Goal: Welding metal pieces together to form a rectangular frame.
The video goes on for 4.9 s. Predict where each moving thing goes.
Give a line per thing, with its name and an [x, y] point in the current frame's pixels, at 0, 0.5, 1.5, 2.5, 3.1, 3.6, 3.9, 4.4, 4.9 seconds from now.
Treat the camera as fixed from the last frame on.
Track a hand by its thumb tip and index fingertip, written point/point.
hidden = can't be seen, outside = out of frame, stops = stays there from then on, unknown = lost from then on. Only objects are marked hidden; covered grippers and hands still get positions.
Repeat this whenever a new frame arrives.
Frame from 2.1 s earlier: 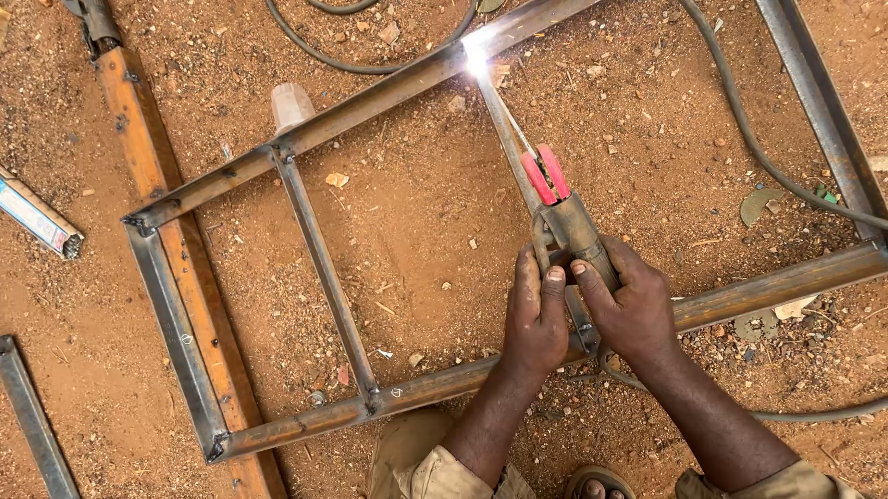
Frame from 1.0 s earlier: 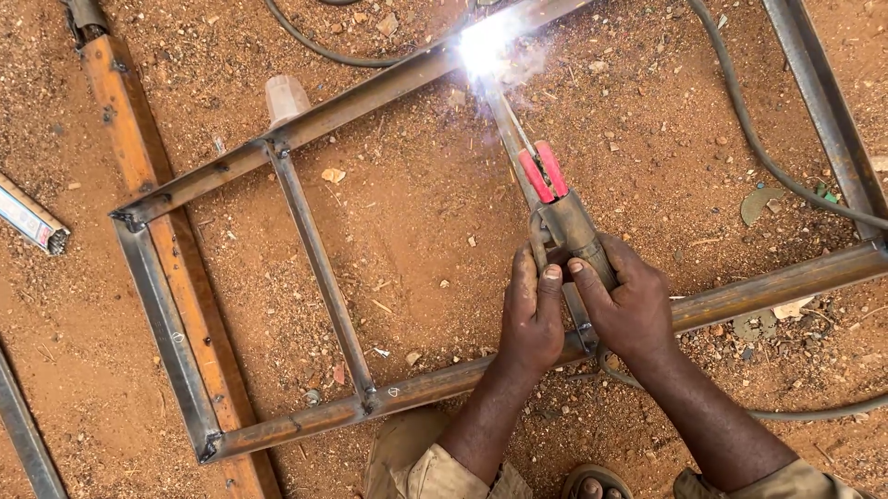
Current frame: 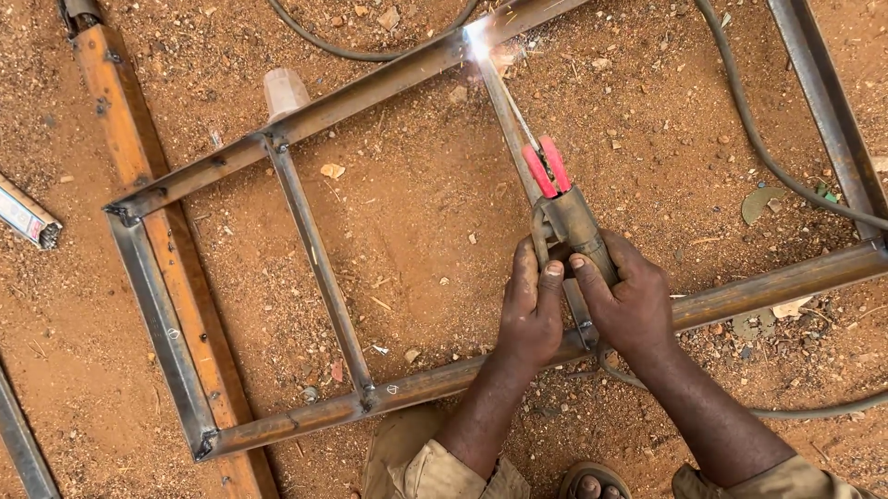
red-tipped electrode holder with welding rod: [572, 215] [574, 216] [578, 218] [584, 224] outside [818, 486] [797, 475] [799, 481] [801, 470]
left hand: [554, 265]/[548, 231] [556, 263]/[558, 233] [560, 267]/[560, 233] [567, 272]/[565, 240] outside/[780, 498] outside outside outside outside
right hand: [578, 260]/[586, 237] [579, 261]/[587, 238] [584, 265]/[593, 238] [590, 270]/[602, 236] outside outside/[836, 469] outside/[814, 464] outside/[808, 465] outside/[808, 462]

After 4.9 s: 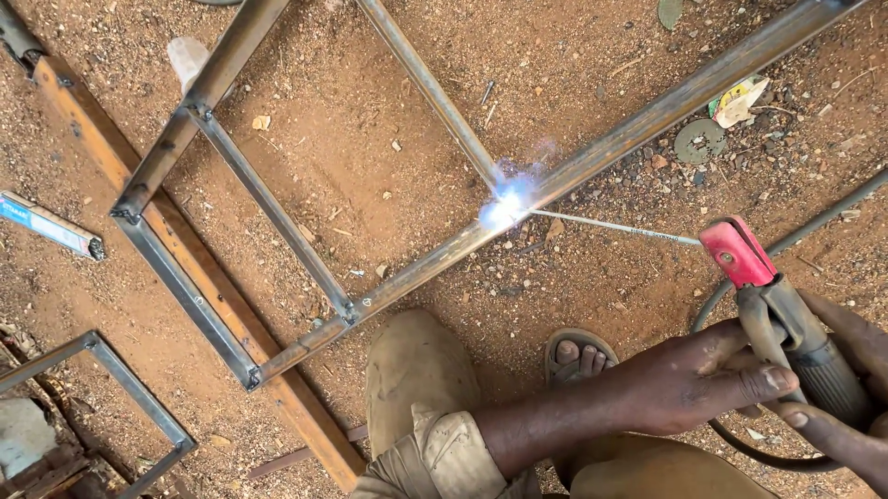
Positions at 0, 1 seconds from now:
red-tipped electrode holder with welding rod: [787, 322] [800, 308]
right hand: [787, 404]/[812, 307] [793, 397]/[804, 290]

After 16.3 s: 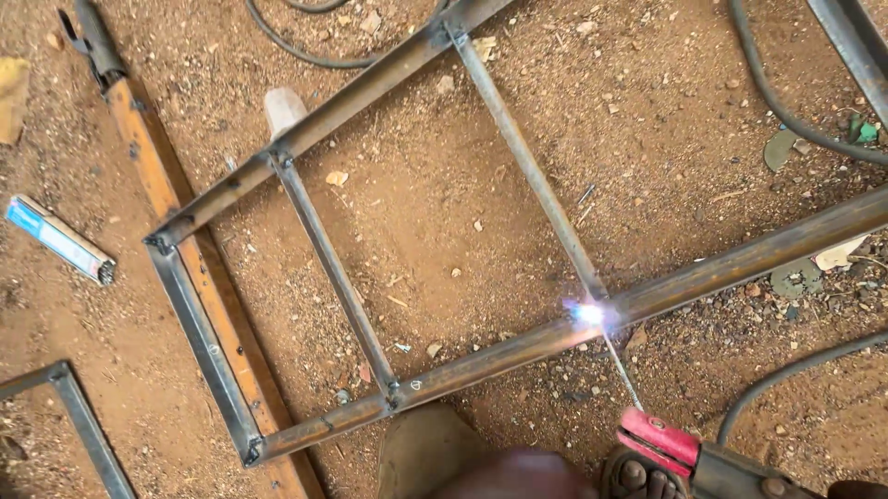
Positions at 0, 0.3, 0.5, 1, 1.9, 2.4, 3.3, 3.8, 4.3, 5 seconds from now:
red-tipped electrode holder with welding rod: hidden hidden hidden [543, 93] [524, 125] [524, 128] [553, 136] [546, 131] [530, 128] [528, 138]
left hand: outside/[574, 484] [444, 234]/[404, 204] [466, 234]/[391, 186] [468, 242]/[386, 189] [463, 242]/[382, 189] [464, 240]/[383, 190] [464, 227]/[389, 169] [463, 235]/[388, 178] stops

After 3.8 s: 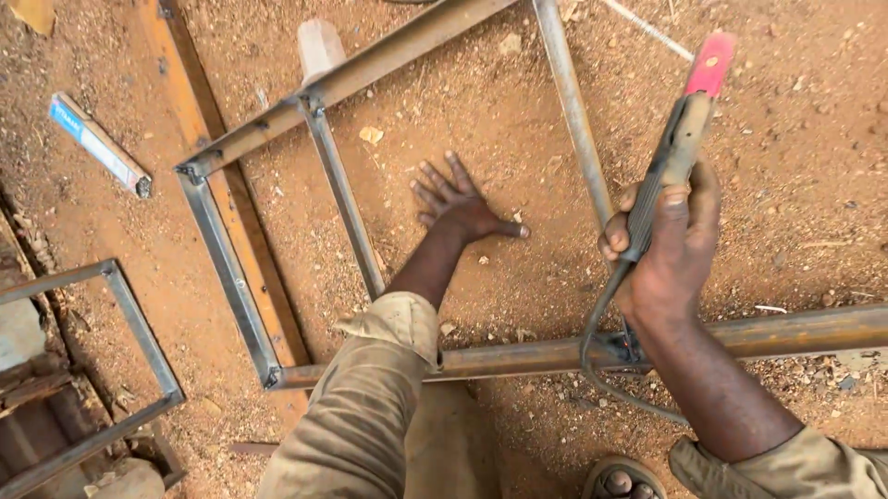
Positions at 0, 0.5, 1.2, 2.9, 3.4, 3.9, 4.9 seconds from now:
red-tipped electrode holder with welding rod: [676, 152] [652, 143] [643, 150] hidden hidden hidden outside
long grey welding cable: [588, 367] [588, 367] [588, 367] hidden [868, 310] [400, 218] [513, 317]
left hand: [527, 230]/[446, 150] [529, 234]/[446, 155] [526, 234]/[444, 158] [570, 202]/[496, 127] [848, 372]/[859, 311] [274, 291]/[298, 286] outside/[609, 412]
right hand: [677, 183]/[685, 152] [645, 174]/[663, 139] [675, 177]/[630, 166] unknown

